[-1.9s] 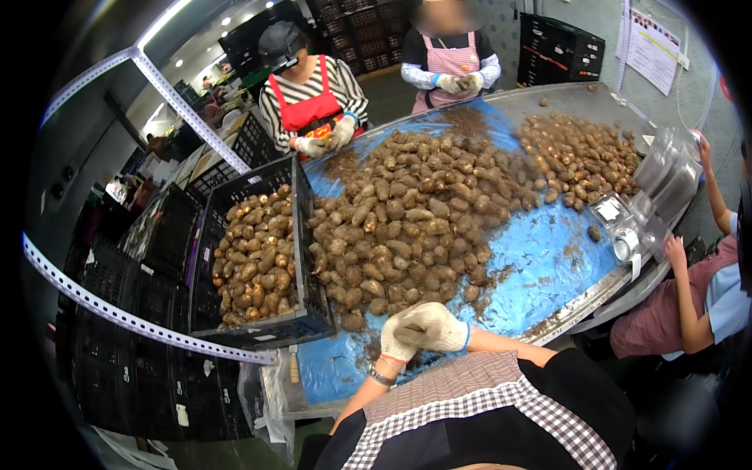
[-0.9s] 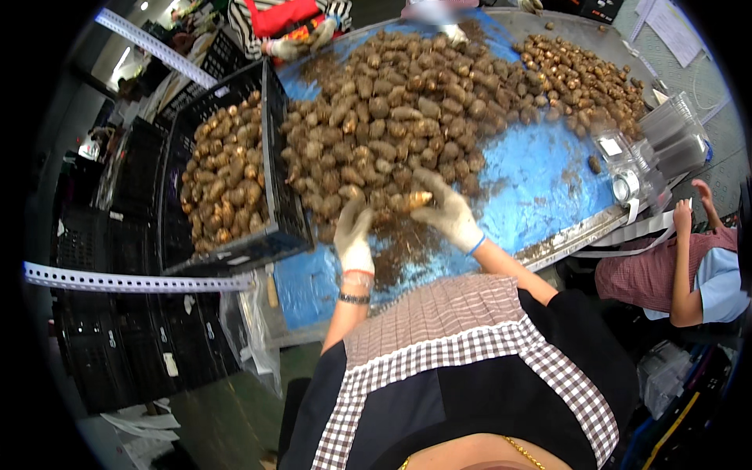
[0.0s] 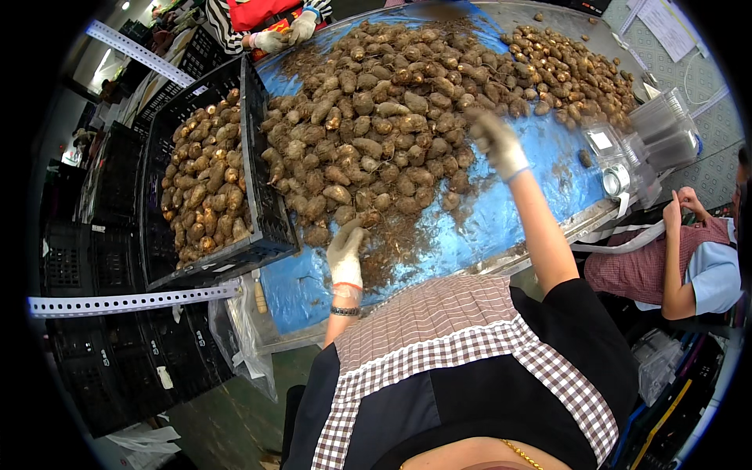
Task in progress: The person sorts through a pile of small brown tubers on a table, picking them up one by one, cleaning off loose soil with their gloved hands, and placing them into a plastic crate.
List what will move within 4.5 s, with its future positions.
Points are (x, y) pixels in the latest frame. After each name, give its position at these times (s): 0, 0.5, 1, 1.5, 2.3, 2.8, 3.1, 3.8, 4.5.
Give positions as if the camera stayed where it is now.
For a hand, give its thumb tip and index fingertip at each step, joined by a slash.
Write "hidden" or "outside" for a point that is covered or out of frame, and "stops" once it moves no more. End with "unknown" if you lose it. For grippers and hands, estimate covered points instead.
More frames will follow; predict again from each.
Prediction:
left hand: (357, 230)/(355, 221) (367, 229)/(356, 215) (400, 231)/(378, 216) (365, 228)/(384, 248) (389, 229)/(382, 224) (368, 226)/(388, 243) (384, 227)/(386, 239) (387, 228)/(383, 227) (388, 218)/(381, 234)
right hand: (482, 116)/(469, 115) (394, 146)/(396, 133) (383, 218)/(382, 218) (372, 237)/(380, 231) (381, 212)/(382, 230) (376, 226)/(375, 208) (382, 220)/(380, 219) (382, 217)/(382, 225) (376, 207)/(380, 219)

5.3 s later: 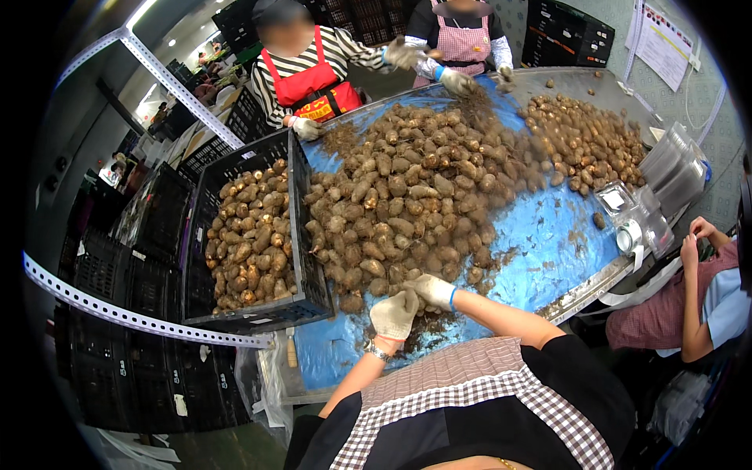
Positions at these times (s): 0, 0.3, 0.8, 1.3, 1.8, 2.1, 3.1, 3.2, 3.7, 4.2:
small brown tuber: hidden hidden (409, 269) (412, 271) (392, 258) (406, 269) (413, 295) stops
left hand: (412, 290)/(405, 305) (404, 286)/(401, 291) (388, 277)/(401, 267) (400, 278)/(401, 263) (380, 272)/(391, 258) (405, 278)/(404, 263) (408, 288)/(405, 278) (404, 287)/(403, 281) (396, 291)/(396, 287) (414, 310)/(409, 295)
right hand: (402, 282)/(407, 298) (411, 287)/(406, 283) (416, 281)/(414, 252) (422, 278)/(417, 256) (418, 283)/(414, 271) (420, 264)/(415, 253) (410, 306)/(407, 283) (408, 309)/(408, 287) (407, 311)/(407, 290) (422, 304)/(418, 289)

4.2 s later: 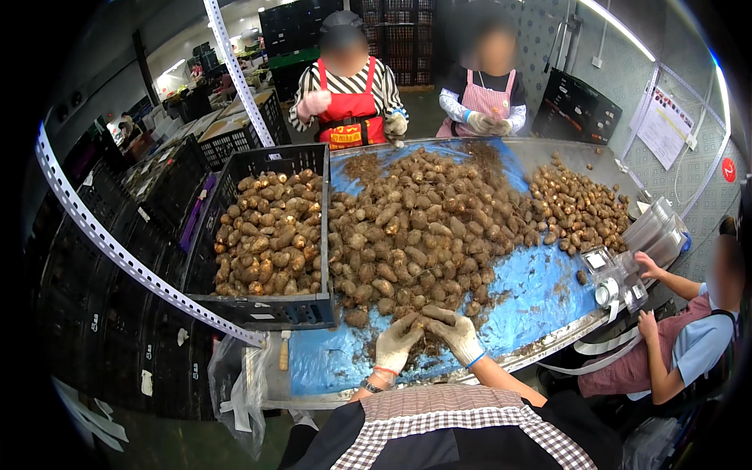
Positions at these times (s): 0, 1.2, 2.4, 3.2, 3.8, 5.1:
small brown tuber: (419, 322) (405, 332) hidden hidden hidden hidden
left hand: (419, 330)/(414, 317) (410, 339)/(408, 319) (374, 320)/(371, 309) (383, 311)/(421, 312) (394, 319)/(416, 307) outside/(353, 317)
right hand: (429, 324)/(426, 312) (414, 324)/(405, 322) (444, 311)/(436, 312) (422, 297)/(426, 298) (417, 295)/(419, 292) (494, 292)/(480, 302)

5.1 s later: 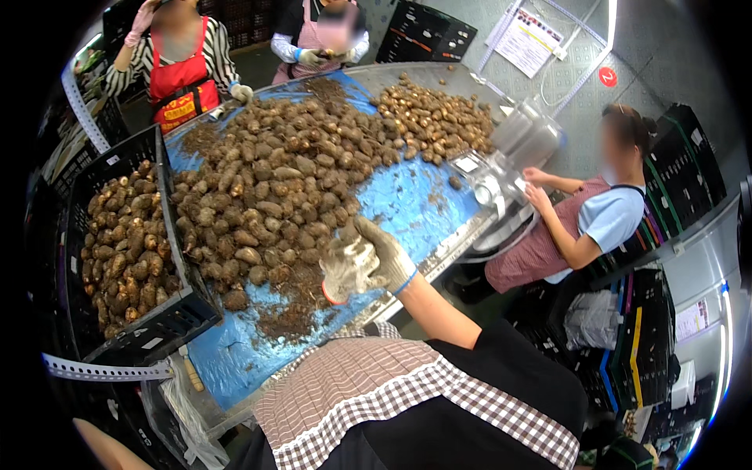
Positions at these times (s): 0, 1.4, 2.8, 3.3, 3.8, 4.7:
left hand: outside/(81, 262) (230, 429)/(187, 254) (251, 260)/(282, 267) (236, 258)/(247, 247) (265, 257)/(274, 247) (249, 257)/(256, 242)
right hand: (370, 219)/(359, 233) (346, 231)/(336, 243) (314, 196)/(293, 206) (299, 221)/(301, 208) (284, 254)/(278, 245) (276, 304)/(274, 304)

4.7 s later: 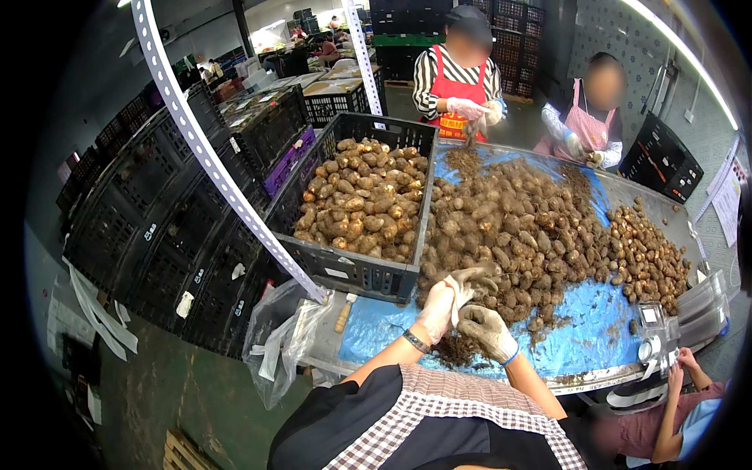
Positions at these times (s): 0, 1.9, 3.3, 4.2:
black plastic crate of tubers: (361, 202) (361, 202) (368, 198) (377, 191)
left hand: (458, 279)/(471, 272) (462, 255)/(485, 265) (430, 247)/(420, 233) (429, 244)/(420, 229)
right hand: (458, 327)/(456, 325) (448, 334)/(448, 332) (440, 245)/(440, 236) (424, 275)/(424, 249)

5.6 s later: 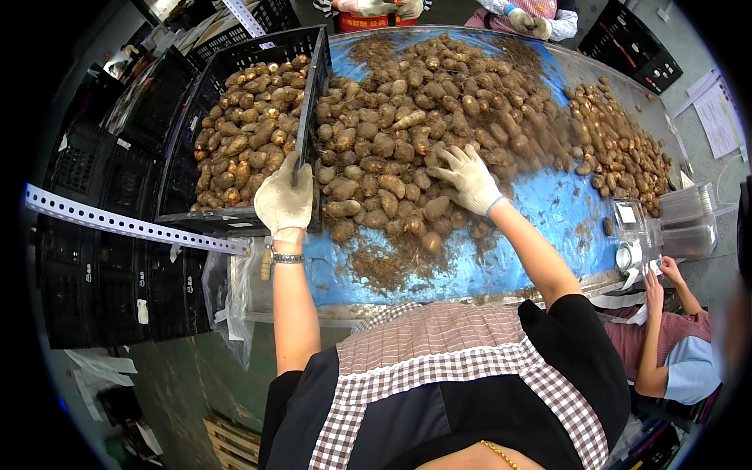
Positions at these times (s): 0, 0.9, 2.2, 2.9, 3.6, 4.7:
elongated brown tuber: hidden (420, 168) (423, 206) (411, 196) (398, 186) (397, 189)
left hand: (306, 167)/(293, 156) (416, 185)/(407, 156) (408, 189)/(396, 208) (410, 208)/(420, 219) (386, 197)/(405, 212) (405, 204)/(413, 224)
right hand: (446, 191)/(436, 169) (430, 173)/(414, 166) (431, 180)/(411, 198) (427, 192)/(425, 185) (407, 207)/(417, 215) (440, 219)/(438, 194)

